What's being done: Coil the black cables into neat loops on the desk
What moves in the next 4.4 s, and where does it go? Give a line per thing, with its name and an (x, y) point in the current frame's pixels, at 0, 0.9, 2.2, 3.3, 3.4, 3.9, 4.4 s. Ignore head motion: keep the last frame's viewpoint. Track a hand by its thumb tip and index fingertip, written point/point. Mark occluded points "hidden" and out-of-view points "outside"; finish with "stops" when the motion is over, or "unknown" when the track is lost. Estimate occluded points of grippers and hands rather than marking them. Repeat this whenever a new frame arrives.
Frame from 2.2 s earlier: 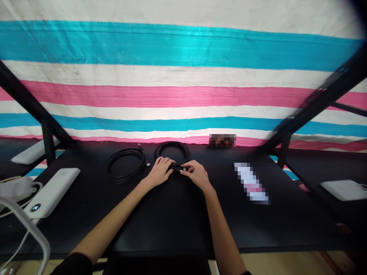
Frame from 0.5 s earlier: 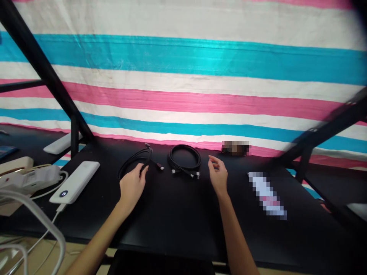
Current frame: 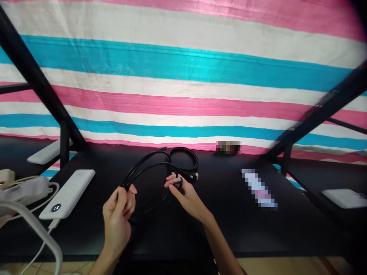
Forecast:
black cable: (148, 180) (179, 193) (163, 208) (169, 200) (169, 202) (172, 190) (175, 191)
left hand: (123, 184)/(132, 191) (139, 184)/(144, 183) (80, 184)/(92, 181) (90, 171)/(101, 166) (92, 174)/(103, 165) (87, 175)/(93, 159) (123, 180)/(124, 183)
right hand: (173, 185)/(168, 181) (213, 189)/(208, 194) (247, 185)/(234, 182) (245, 185)/(238, 181) (249, 186)/(242, 183) (260, 194)/(255, 181) (237, 199)/(234, 186)

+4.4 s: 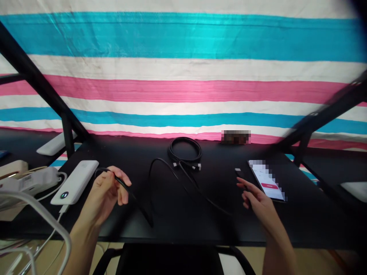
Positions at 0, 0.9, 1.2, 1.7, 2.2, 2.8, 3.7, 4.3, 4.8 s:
black cable: (172, 183) (172, 201) (175, 198) (185, 192) (189, 194) (188, 187) (186, 194) (191, 204) (188, 204)
left hand: (115, 174)/(119, 176) (182, 194)/(186, 208) (180, 187)/(184, 199) (176, 183)/(179, 195) (173, 185)/(167, 205) (163, 168)/(158, 183) (164, 168)/(169, 173) (179, 180)/(174, 198) (174, 178)/(155, 199)
right hand: (241, 190)/(238, 177) (184, 225)/(178, 199) (187, 236)/(181, 206) (207, 192)/(195, 197) (200, 195)/(191, 191) (209, 178)/(203, 175) (207, 178)/(199, 178) (214, 180)/(197, 178) (203, 186)/(192, 181)

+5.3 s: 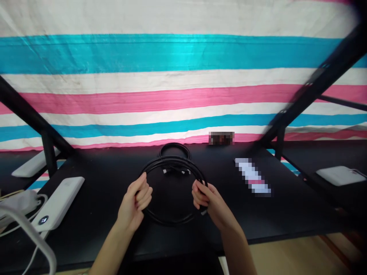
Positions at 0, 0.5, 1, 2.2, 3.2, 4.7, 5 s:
black cable: (173, 190) (169, 187) (163, 183) (169, 211) (164, 222) (172, 218) (171, 217)
left hand: (145, 173)/(135, 193) (138, 183)/(131, 206) (131, 194)/(127, 219) (153, 205)/(151, 193) (166, 206)/(157, 208) (160, 205)/(161, 201) (154, 200)/(155, 199)
right hand: (197, 182)/(196, 193) (194, 183)/(188, 185) (204, 190)/(198, 180) (184, 201)/(186, 210) (172, 210)/(174, 210) (185, 197)/(178, 203) (186, 195)/(181, 207)

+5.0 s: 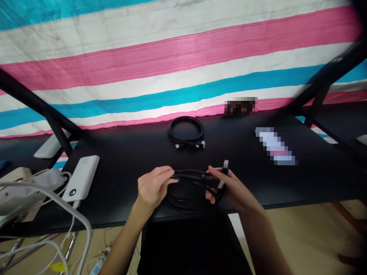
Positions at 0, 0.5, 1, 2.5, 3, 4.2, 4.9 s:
black cable: (192, 189) (191, 192) (196, 196) (198, 178) (209, 148) (199, 178) (202, 181)
left hand: (172, 174)/(174, 173) (175, 175)/(178, 173) (183, 175)/(176, 189) (189, 169)/(185, 180) (198, 164)/(193, 160) (171, 169)/(183, 175) (176, 168)/(177, 158)
right hand: (207, 168)/(201, 179) (211, 163)/(196, 169) (219, 176)/(201, 191) (212, 165)/(213, 165) (226, 153)/(232, 170) (217, 167)/(214, 157) (225, 165)/(223, 153)

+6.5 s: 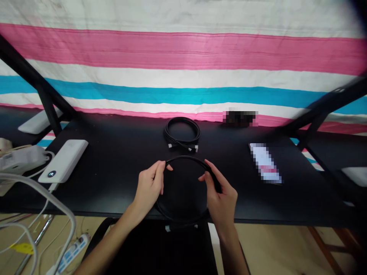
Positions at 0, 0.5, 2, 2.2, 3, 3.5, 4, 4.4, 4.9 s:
black cable: (185, 189) (183, 190) (180, 165) (179, 165) (179, 170) (179, 174) (183, 186) (181, 197) (185, 202)
left hand: (164, 163)/(173, 170) (176, 159)/(178, 164) (146, 151)/(139, 174) (149, 152)/(140, 175) (162, 169)/(161, 171) (159, 167)/(159, 170) (148, 165)/(148, 187) (158, 177)/(169, 181) (167, 191)/(190, 183)
right hand: (206, 174)/(206, 160) (198, 172)/(194, 158) (199, 177)/(193, 194) (196, 173)/(187, 186) (199, 167)/(194, 166) (204, 169)/(198, 167) (202, 183)/(197, 180) (199, 194)/(196, 174) (204, 192)/(194, 190)

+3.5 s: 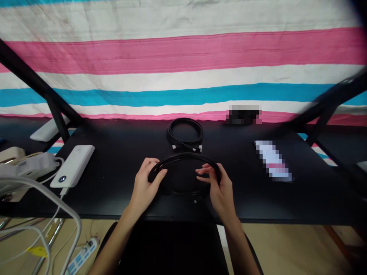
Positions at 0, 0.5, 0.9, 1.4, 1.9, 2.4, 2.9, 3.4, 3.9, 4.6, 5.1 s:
black cable: (185, 175) (189, 186) (189, 197) (192, 202) (193, 200) (194, 209) (184, 191) (176, 187) (201, 161) (197, 158) (200, 171)
left hand: (165, 169)/(164, 172) (154, 166)/(155, 189) (165, 178)/(175, 181) (174, 192)/(197, 183) (176, 195)/(189, 201) (162, 190)/(180, 206) (154, 175)/(146, 194) (131, 176)/(134, 172) (187, 171)/(189, 173) (180, 176)/(184, 170) (177, 175)/(168, 204)
right hand: (210, 168)/(203, 167) (208, 182)/(203, 180) (206, 194)/(202, 173) (211, 191)/(202, 190) (216, 185)/(200, 183) (240, 193)/(233, 195) (214, 187)/(208, 188) (218, 184)/(203, 186) (236, 166)/(228, 164) (217, 174)/(219, 173) (212, 176)/(211, 174)

